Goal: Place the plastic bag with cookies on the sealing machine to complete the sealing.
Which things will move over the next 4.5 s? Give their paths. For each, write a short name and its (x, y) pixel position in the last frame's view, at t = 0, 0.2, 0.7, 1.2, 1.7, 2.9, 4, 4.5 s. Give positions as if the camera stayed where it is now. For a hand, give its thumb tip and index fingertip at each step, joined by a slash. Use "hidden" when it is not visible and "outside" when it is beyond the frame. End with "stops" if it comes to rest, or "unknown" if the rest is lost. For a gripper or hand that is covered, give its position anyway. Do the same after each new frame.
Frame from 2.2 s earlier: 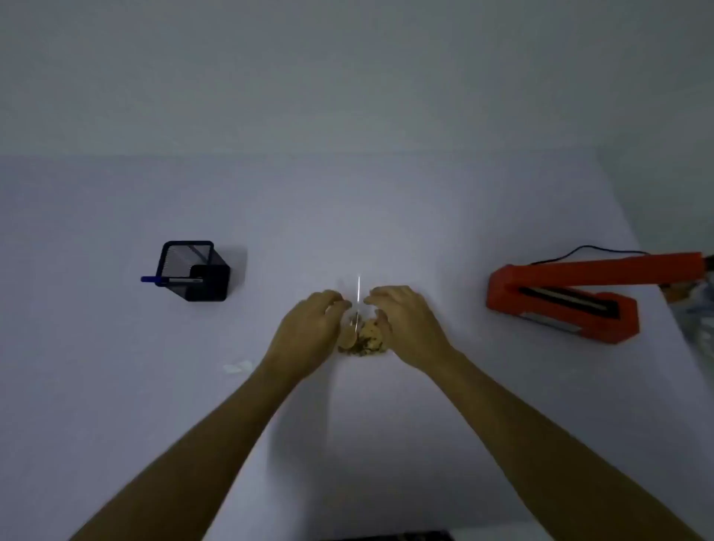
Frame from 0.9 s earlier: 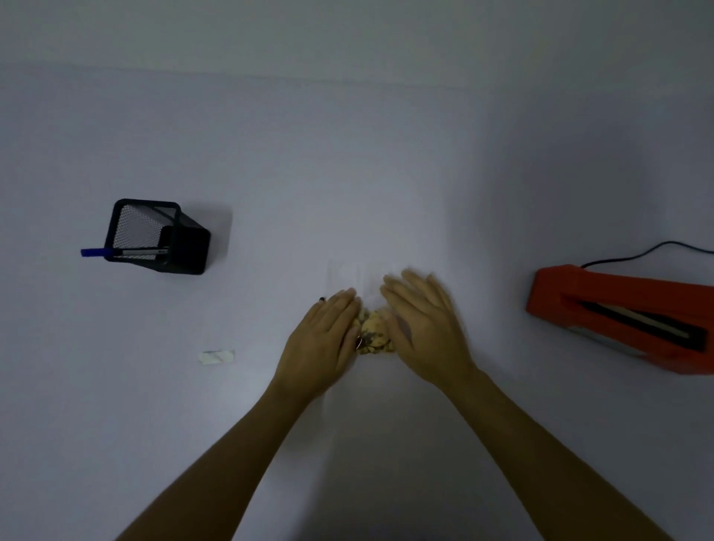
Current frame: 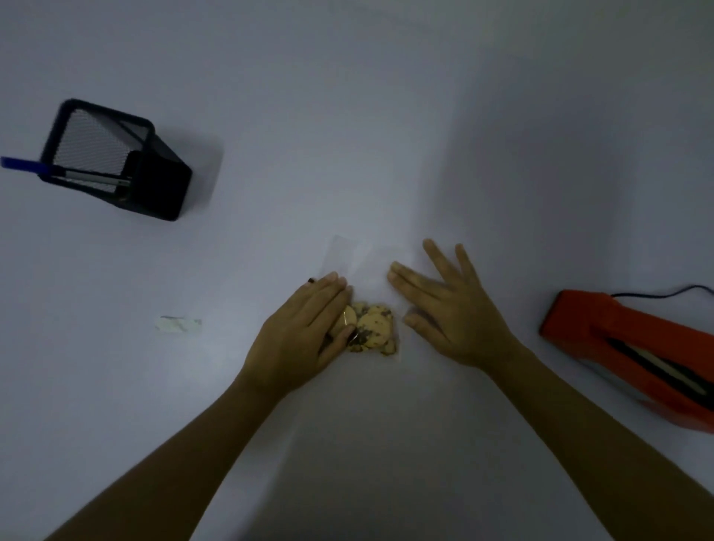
right hand: (405, 310)/(397, 270) (409, 297)/(405, 259) (394, 267)/(381, 232) (365, 277)/(351, 244) (353, 259)/(339, 219) (404, 310)/(394, 264) (434, 286)/(431, 277) (376, 276)/(409, 264)

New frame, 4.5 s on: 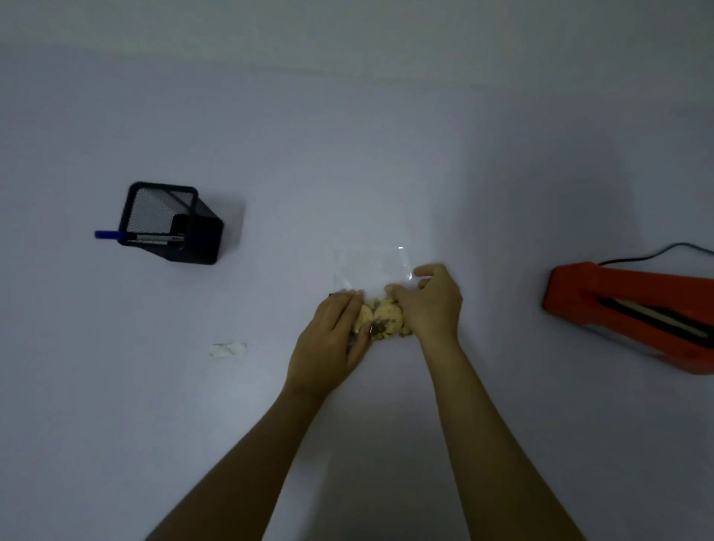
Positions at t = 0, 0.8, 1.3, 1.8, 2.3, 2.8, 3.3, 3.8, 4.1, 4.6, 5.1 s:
clear plastic bag of cookies: (377, 303) (493, 370) (644, 392) (650, 385) (654, 368) (650, 369) (656, 370) (644, 369) (643, 371) (640, 370) (632, 369)
red heat sealing machine: (645, 318) (645, 318) (645, 318) (645, 318) (645, 318) (645, 318) (645, 318) (641, 314) (626, 313) (608, 312) (611, 314)
left hand: (367, 323)/(357, 294) (472, 331)/(480, 331) (616, 357)/(622, 369) (619, 344)/(623, 360) (650, 330)/(643, 352) (651, 332)/(636, 348) (647, 333)/(643, 348) (638, 331)/(628, 348) (637, 335)/(631, 347) (634, 334)/(628, 349) (630, 333)/(612, 350)
right hand: (386, 282)/(413, 268) (532, 365)/(530, 356) (695, 405)/(679, 395) (701, 384)/(686, 382) (694, 352)/(682, 355) (689, 350)/(681, 356) outside outside outside outside outside

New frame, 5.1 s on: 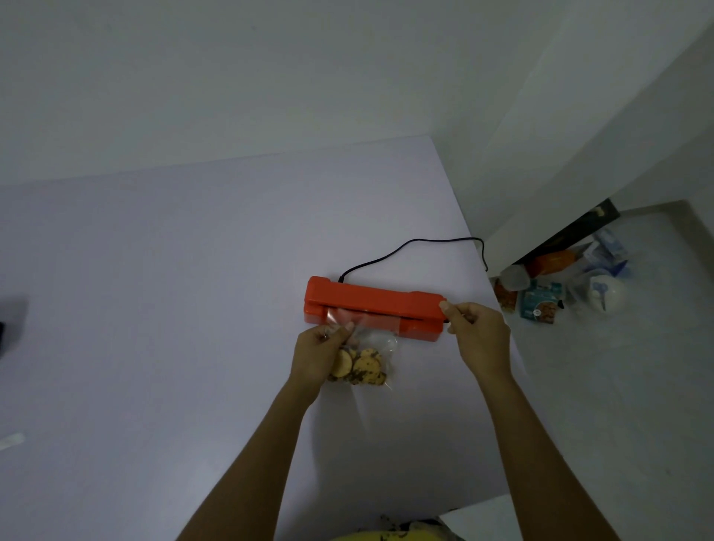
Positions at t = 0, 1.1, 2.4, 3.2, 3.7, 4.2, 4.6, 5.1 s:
left hand: (350, 324)/(350, 341) (350, 324)/(347, 342) (348, 324)/(349, 343) (350, 324)/(355, 338) (350, 326)/(353, 342) (327, 315)/(303, 264) (325, 321)/(325, 283) (324, 318)/(324, 281)
right hand: (445, 301)/(444, 319) (444, 300)/(445, 323) (448, 299)/(448, 326) (374, 190)/(356, 186) (384, 336)/(380, 342) (388, 335)/(383, 341) (398, 327)/(387, 335) (380, 315)/(370, 323)

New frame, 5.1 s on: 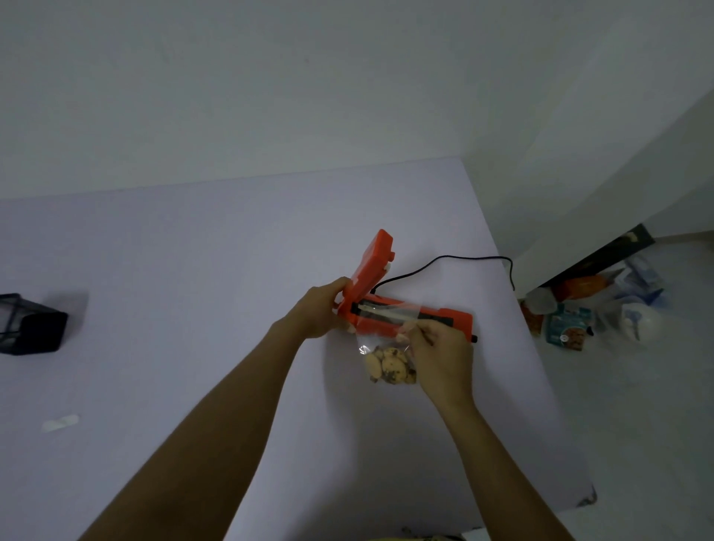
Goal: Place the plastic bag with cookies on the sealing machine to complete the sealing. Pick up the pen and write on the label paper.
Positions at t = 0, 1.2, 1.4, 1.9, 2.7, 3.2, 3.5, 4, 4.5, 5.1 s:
clear plastic bag of cookies: (389, 350) (367, 375) (310, 368) (206, 385) (192, 387) (184, 390) (155, 404) stops
left hand: (356, 326)/(356, 291) (330, 385)/(350, 362) (285, 374)/(294, 363) (186, 392)/(190, 392) (181, 404)/(200, 375) (178, 400)/(190, 368) (70, 391)/(77, 367) outside outside outside
right hand: (411, 325)/(401, 332) (408, 348)/(398, 349) (349, 343)/(342, 339) (233, 380)/(235, 373) (188, 410)/(232, 362) (181, 405)/(231, 367) (100, 398)/(160, 343) outside outside outside

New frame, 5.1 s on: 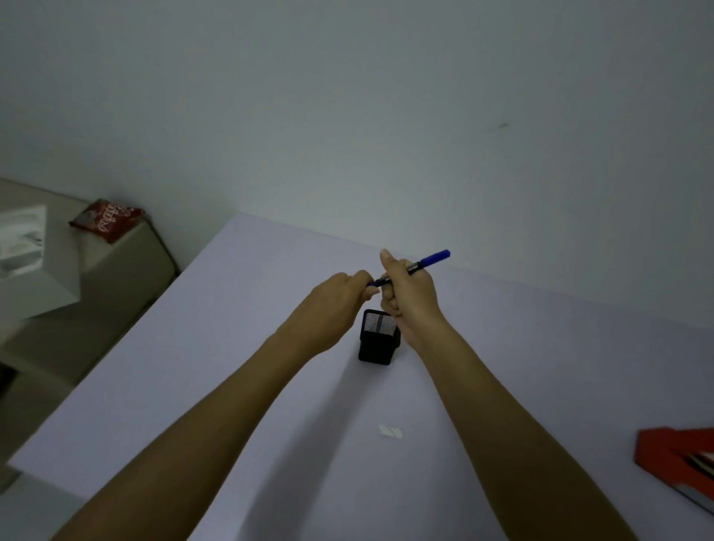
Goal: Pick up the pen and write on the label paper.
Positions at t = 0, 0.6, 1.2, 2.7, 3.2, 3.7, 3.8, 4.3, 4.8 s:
blue marker pen: (411, 269) (448, 315) (389, 479) (394, 455) (392, 461) (394, 445) (395, 444) (404, 430) (386, 434)
small blue pen cap: (369, 284) (317, 334) (326, 394) stops
small white label paper: (390, 432) (390, 432) hidden hidden hidden hidden hidden (385, 420) (376, 420)
left hand: (373, 287)/(362, 296) (326, 337)/(325, 335) (331, 393)/(327, 391) (386, 428)/(378, 421) (383, 428)/(385, 428) (377, 423)/(391, 430) (378, 422)/(392, 432) (378, 413)/(382, 417) (372, 421)/(370, 409)
right hand: (381, 254)/(390, 279) (423, 294)/(416, 307) (385, 463)/(385, 444) (394, 439)/(398, 450) (396, 448)/(393, 446) (399, 436)/(397, 437) (399, 432)/(396, 437) (399, 423)/(402, 422) (391, 427)/(387, 429)

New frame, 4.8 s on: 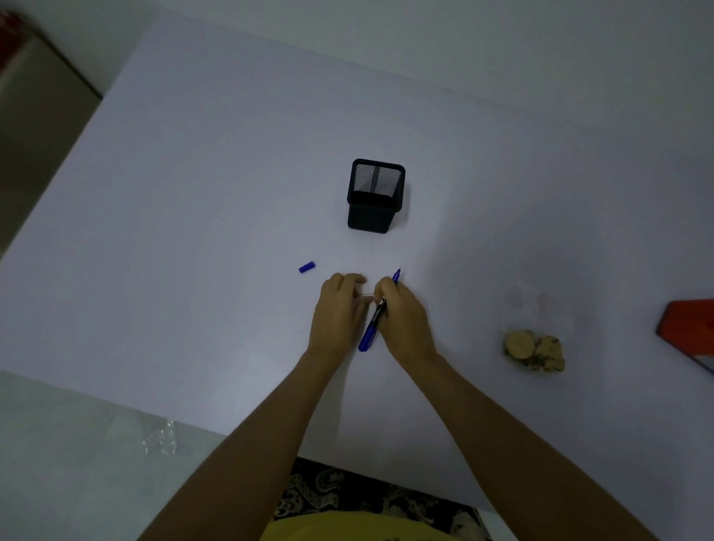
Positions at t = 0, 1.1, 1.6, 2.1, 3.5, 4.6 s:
blue marker pen: (379, 312) hidden hidden (413, 300) (415, 286) (417, 290)
left hand: (364, 297)/(362, 284) (362, 323)/(366, 303) stops

